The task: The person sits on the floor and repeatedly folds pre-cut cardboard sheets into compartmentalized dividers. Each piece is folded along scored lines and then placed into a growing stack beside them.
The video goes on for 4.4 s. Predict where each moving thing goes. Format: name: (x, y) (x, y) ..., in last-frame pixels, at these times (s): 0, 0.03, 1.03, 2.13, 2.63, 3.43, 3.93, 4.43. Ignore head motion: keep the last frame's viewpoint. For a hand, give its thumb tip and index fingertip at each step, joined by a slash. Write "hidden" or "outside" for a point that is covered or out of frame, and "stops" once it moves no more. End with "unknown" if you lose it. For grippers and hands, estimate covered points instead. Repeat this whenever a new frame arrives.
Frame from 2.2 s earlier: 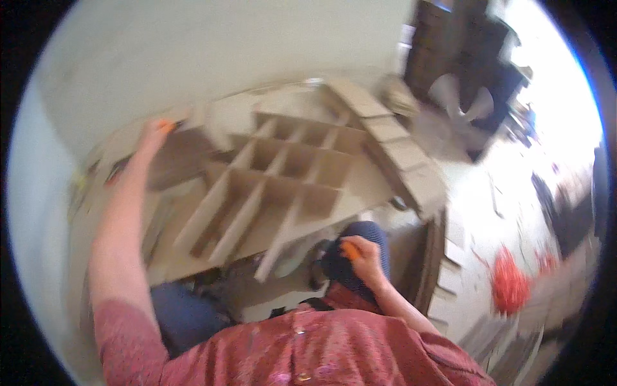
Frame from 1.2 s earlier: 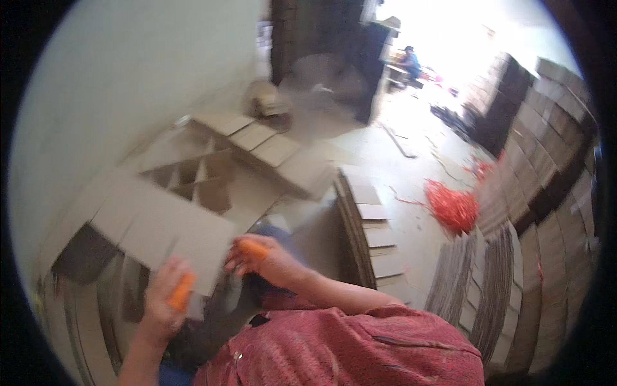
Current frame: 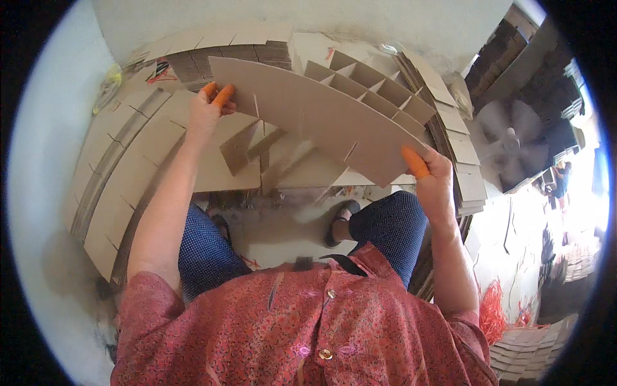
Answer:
cardboard divider grid: (355, 98) (355, 98) (336, 118) (345, 122) (345, 124) (343, 134) (368, 155) (456, 97)
short slotted cardboard strip: (313, 116) (314, 115) (309, 137) (315, 132) (311, 125) (328, 149) hidden hidden
left hand: (232, 86)/(232, 87) (231, 85)/(231, 86) (229, 107)/(229, 104) (304, 185)/(298, 179) (285, 170)/(266, 145) (252, 144)/(241, 126) (333, 216)/(343, 191) (293, 178)/(290, 162)
right hand: (406, 151)/(402, 147) (405, 152)/(402, 148) (380, 174)/(380, 175) (376, 178)/(380, 182) (372, 185)/(372, 147) (400, 150)/(416, 136) (379, 172)/(380, 153) (458, 135)/(463, 115)

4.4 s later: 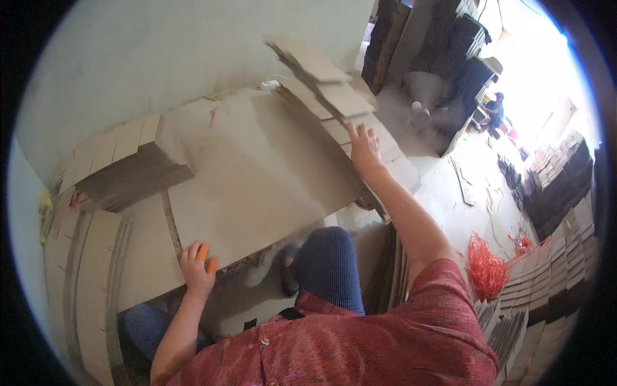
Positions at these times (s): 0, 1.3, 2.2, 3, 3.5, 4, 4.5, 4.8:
cardboard divider grid: (342, 106) (350, 138) stops
short slotted cardboard strip: (111, 147) (111, 147) (111, 147) (196, 220) (209, 253) stops
left hand: (214, 259)/(205, 246) (242, 284)/(258, 282) (156, 198)/(151, 182) (226, 281)/(229, 267) (242, 317)/(238, 310) (237, 322)/(233, 321) (235, 321)/(232, 320) (229, 312)/(224, 311)
right hand: (354, 146)/(351, 123) (243, 308)/(243, 304) (240, 298)/(240, 293) (254, 254)/(244, 258) (254, 258)/(248, 260) (254, 258)/(248, 261) (255, 259)/(248, 262) (258, 261)/(257, 270)

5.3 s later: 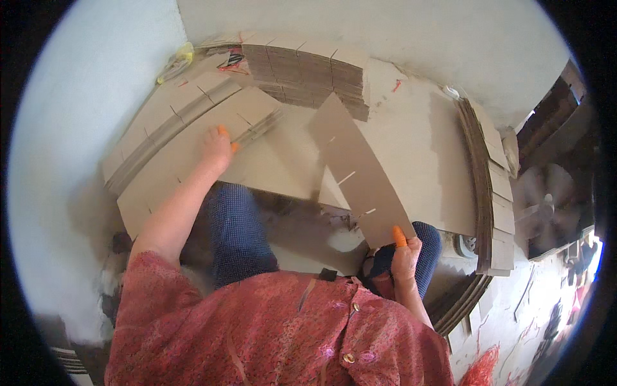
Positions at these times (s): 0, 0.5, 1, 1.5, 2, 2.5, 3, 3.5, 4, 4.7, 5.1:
short slotted cardboard strip: (362, 169) (373, 145) (368, 153) (356, 164) (348, 162) (353, 137) (359, 172) (356, 166) (363, 158) (414, 156) (428, 148)
long slotted cardboard strip: (188, 154) (230, 170) (313, 233) (313, 231) (304, 243) (314, 248) (311, 250) (307, 260) (317, 255) (360, 223) (378, 209)
long slotted cardboard strip: hidden hidden (209, 144) (209, 144) (196, 144) (240, 199) (296, 216) (297, 221) (314, 218) (353, 200) (367, 186)
long slotted cardboard strip: hidden hidden hidden hidden hidden hidden (195, 142) (198, 141) (265, 199) (343, 183) (363, 166)
left hand: (231, 141)/(221, 130) (274, 141)/(266, 140) (354, 198)/(342, 197) (338, 182)/(330, 173) (225, 131)/(218, 133) (297, 146)/(292, 145) (283, 144)/(276, 126) (224, 131)/(212, 130) (315, 151)/(304, 153) (344, 76)/(339, 55) (342, 62)/(341, 61)
right hand: (394, 229)/(391, 224) (404, 221)/(402, 221) (401, 210)/(401, 210) (392, 214)/(397, 205) (377, 182)/(374, 174) (399, 192)/(396, 170) (392, 195)/(387, 176) (390, 200)/(385, 176) (400, 203)/(394, 178) (437, 172)/(431, 156) (446, 160)/(451, 147)

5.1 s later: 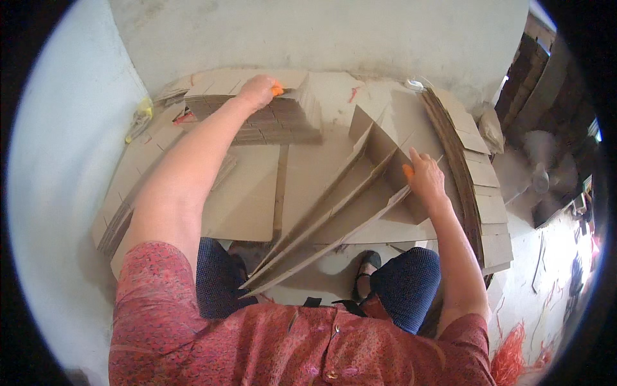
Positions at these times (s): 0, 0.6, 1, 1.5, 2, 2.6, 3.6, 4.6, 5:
short slotted cardboard strip: (388, 156) (395, 161) (401, 165) (410, 171) (410, 179) (406, 177) (398, 151) stops
long slotted cardboard strip: (342, 236) (330, 246) (330, 246) (330, 246) (339, 242) (345, 262) (356, 233) (328, 266) (328, 266)
long slotted cardboard strip: (323, 217) (321, 220) (320, 222) (320, 222) (331, 214) (318, 233) (329, 197) (299, 227) (299, 227)
long slotted cardboard strip: (313, 198) (315, 204) (316, 208) (291, 199) (281, 210) (299, 199) (300, 170) (292, 217) (292, 217)
short slotted cardboard strip: (246, 82) (365, 152) (415, 155) (387, 184) (379, 172) (377, 191) (376, 176) (389, 184) (393, 186)
short slotted cardboard strip: hidden (246, 84) (246, 84) (246, 84) (246, 84) (246, 84) (246, 83) (387, 206) (383, 222)
left hand: (278, 90)/(278, 89) (367, 212)/(385, 198) (301, 212)/(302, 204) (266, 197)/(270, 190) (333, 219)/(335, 201) (349, 204)/(337, 197) (276, 92)/(277, 88) unknown
right hand: (409, 165)/(412, 149) (429, 184)/(413, 179) (458, 219)/(459, 206) (437, 223)/(436, 219) (417, 227)/(417, 223) (412, 242)/(413, 237) (412, 214)/(416, 206) (415, 257)/(410, 245) (407, 266)/(400, 257)

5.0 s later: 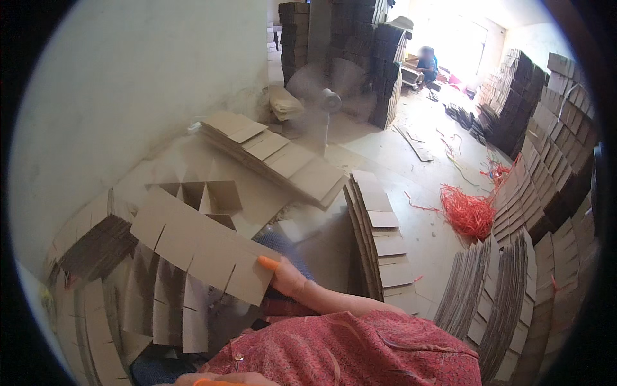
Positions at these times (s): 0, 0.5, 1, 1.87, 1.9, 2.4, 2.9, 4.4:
short slotted cardboard strip: (198, 196) (198, 196) (198, 196) (198, 196) (198, 196) (190, 190) (193, 174) (152, 201)
long slotted cardboard strip: (195, 309) (195, 309) (195, 309) (195, 309) (195, 309) (203, 271) (205, 245) (182, 287)
long slotted cardboard strip: (167, 299) (167, 299) (167, 299) (167, 299) (167, 299) (173, 266) (173, 243) (154, 284)
long slotted cardboard strip: (138, 289) (138, 289) (138, 289) (138, 289) (138, 289) (139, 269) (141, 247) (135, 281)
short slotted cardboard strip: (220, 222) (220, 222) (220, 222) (220, 222) (220, 222) (193, 212) (195, 198) (159, 219)
short slotted cardboard strip: (202, 246) (197, 246) (200, 221) (155, 241) (154, 242) (177, 255) (182, 237) (165, 239)
short slotted cardboard strip: (82, 224) (82, 224) (82, 224) (82, 224) (82, 224) (82, 224) (79, 226) (153, 254)
left hand: outside outside/(193, 374) (196, 350)/(208, 323) (133, 289)/(129, 276) (126, 279)/(122, 266) (135, 250)/(133, 240) (103, 225)/(93, 208) (112, 253)/(108, 244)
right hand: (261, 256)/(253, 256) (257, 259)/(249, 259) (275, 243)/(271, 237) (214, 248)/(214, 245) (214, 247)/(214, 245) (222, 261)/(222, 257) (219, 240)/(220, 237) (212, 273)/(212, 270)

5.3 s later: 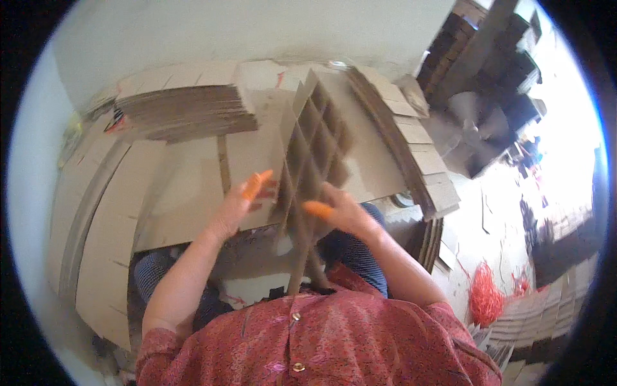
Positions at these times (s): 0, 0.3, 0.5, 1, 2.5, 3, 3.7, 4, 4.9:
cardboard divider grid: (310, 169) (339, 178) (378, 128) (413, 130) stops
short slotted cardboard strip: (178, 77) (178, 77) (178, 77) (178, 77) (170, 78) (267, 156) (235, 147) (253, 184) (249, 173)
long slotted cardboard strip: (116, 232) (116, 232) (116, 232) (116, 232) (116, 232) (116, 232) (207, 265) (244, 264) (245, 287)
long slotted cardboard strip: hidden hidden hidden hidden hidden hidden (115, 220) (115, 220) (122, 240)
left hand: (258, 174)/(271, 176) (289, 209)/(286, 187) (268, 207)/(263, 189) (268, 210)/(263, 192) (212, 71)/(215, 66) (194, 204)/(180, 182) (226, 214)/(227, 207) (254, 209)/(253, 203) (141, 189)/(132, 192)
right hand: (313, 202)/(323, 187) (342, 190)/(341, 179) (388, 161)/(387, 142) (412, 162)/(415, 153) (303, 204)/(299, 198) (318, 201)/(313, 202) (302, 201)/(300, 197) (308, 212)/(309, 210) (295, 193)/(285, 176)

